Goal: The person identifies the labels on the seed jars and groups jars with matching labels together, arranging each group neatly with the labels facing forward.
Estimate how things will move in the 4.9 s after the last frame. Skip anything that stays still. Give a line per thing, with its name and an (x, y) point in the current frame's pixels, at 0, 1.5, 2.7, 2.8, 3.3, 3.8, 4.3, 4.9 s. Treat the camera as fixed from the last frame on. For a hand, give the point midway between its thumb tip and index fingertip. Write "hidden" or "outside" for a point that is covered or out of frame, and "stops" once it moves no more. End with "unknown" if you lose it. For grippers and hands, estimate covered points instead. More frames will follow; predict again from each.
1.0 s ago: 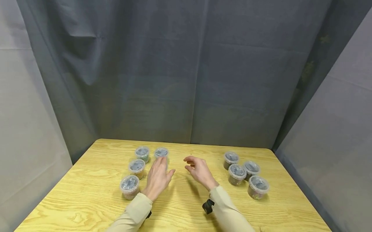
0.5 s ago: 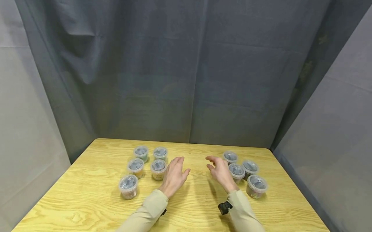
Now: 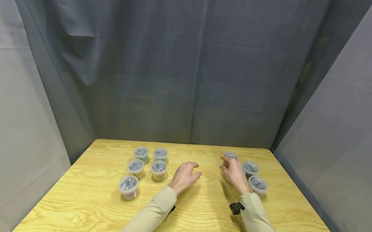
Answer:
clear seed jar with purple label: hidden (232, 175) (208, 169) (206, 168) (200, 166) (196, 164) stops
left hand: (205, 168) (231, 176) (212, 169) (210, 169) (204, 166) (199, 160) stops
right hand: (225, 160) (232, 172) (216, 170) (214, 170) (209, 167) (207, 164) (208, 161) (209, 161)

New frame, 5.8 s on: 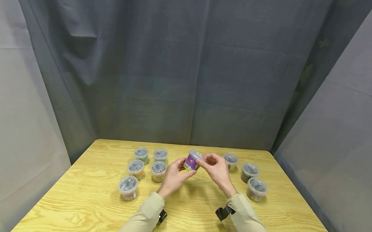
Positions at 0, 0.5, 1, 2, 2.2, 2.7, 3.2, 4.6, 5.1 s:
clear seed jar with purple label: (194, 160) (193, 160) (194, 160) (192, 162) (190, 163) (187, 165) (178, 171) (155, 187) (154, 188)
left hand: (198, 164) (198, 162) (196, 162) (195, 164) (194, 165) (189, 167) (180, 168) (158, 190) (156, 191)
right hand: (205, 159) (206, 158) (207, 160) (202, 159) (200, 160) (198, 165) (188, 171) (166, 190) (165, 190)

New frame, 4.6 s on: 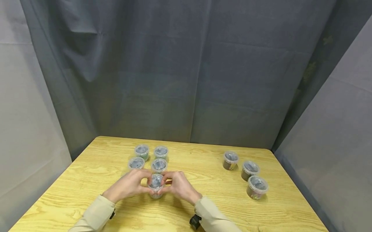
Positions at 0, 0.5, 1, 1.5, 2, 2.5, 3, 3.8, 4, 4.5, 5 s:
left hand: (158, 187) (157, 189) (157, 188) (161, 185) (172, 171) (187, 169) (199, 167) (217, 166) (221, 165) (226, 162) (229, 164)
right hand: (167, 188) (166, 188) (165, 189) (165, 186) (177, 175) (192, 170) (208, 168) (232, 156) (237, 154) (238, 157) (236, 161)

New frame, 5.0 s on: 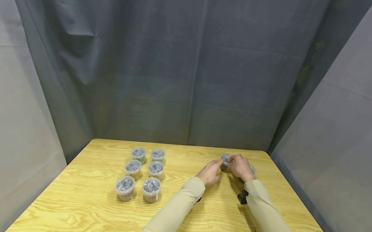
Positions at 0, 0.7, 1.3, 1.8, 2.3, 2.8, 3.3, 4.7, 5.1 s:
clear seed jar with orange label: (226, 162) (219, 165) (209, 162) (203, 163) (201, 165) (198, 165) (199, 164) (196, 160) (194, 161)
left hand: (226, 165) (219, 167) (211, 163) (209, 168) (208, 166) (206, 166) (205, 163) (201, 159) (199, 160)
right hand: (232, 163) (224, 166) (218, 162) (212, 163) (211, 163) (208, 162) (208, 160) (206, 157) (205, 159)

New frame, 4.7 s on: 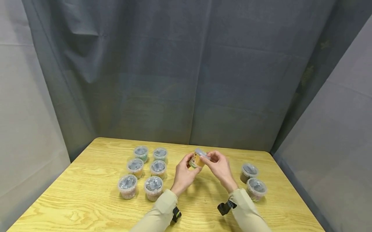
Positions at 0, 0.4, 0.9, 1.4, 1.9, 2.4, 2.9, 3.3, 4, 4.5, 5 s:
clear seed jar with orange label: (198, 159) (196, 160) (193, 162) (194, 164) (189, 166) (182, 170) stops
left hand: (203, 158) (201, 160) (198, 159) (195, 160) (195, 165) (188, 171) (185, 171) (185, 171) (199, 166) (212, 168) (224, 172)
right hand: (209, 156) (207, 159) (203, 160) (202, 166) (198, 167) (192, 171) (190, 172) (190, 172) (202, 166) (220, 163) (243, 164)

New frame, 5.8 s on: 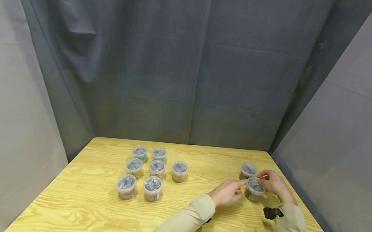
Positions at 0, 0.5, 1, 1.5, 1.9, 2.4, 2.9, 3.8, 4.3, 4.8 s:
clear seed jar with purple label: (254, 189) (248, 187) (237, 182) (222, 172) (213, 168) (213, 167) (211, 164) (203, 167) (195, 168) (188, 175)
left hand: (250, 185) (249, 187) (240, 179) (226, 169) (218, 162) (217, 162) (215, 160) (206, 161) (198, 159) (191, 168)
right hand: (261, 177) (255, 177) (243, 172) (232, 164) (224, 162) (221, 166) (221, 164) (214, 166) (206, 167) (199, 174)

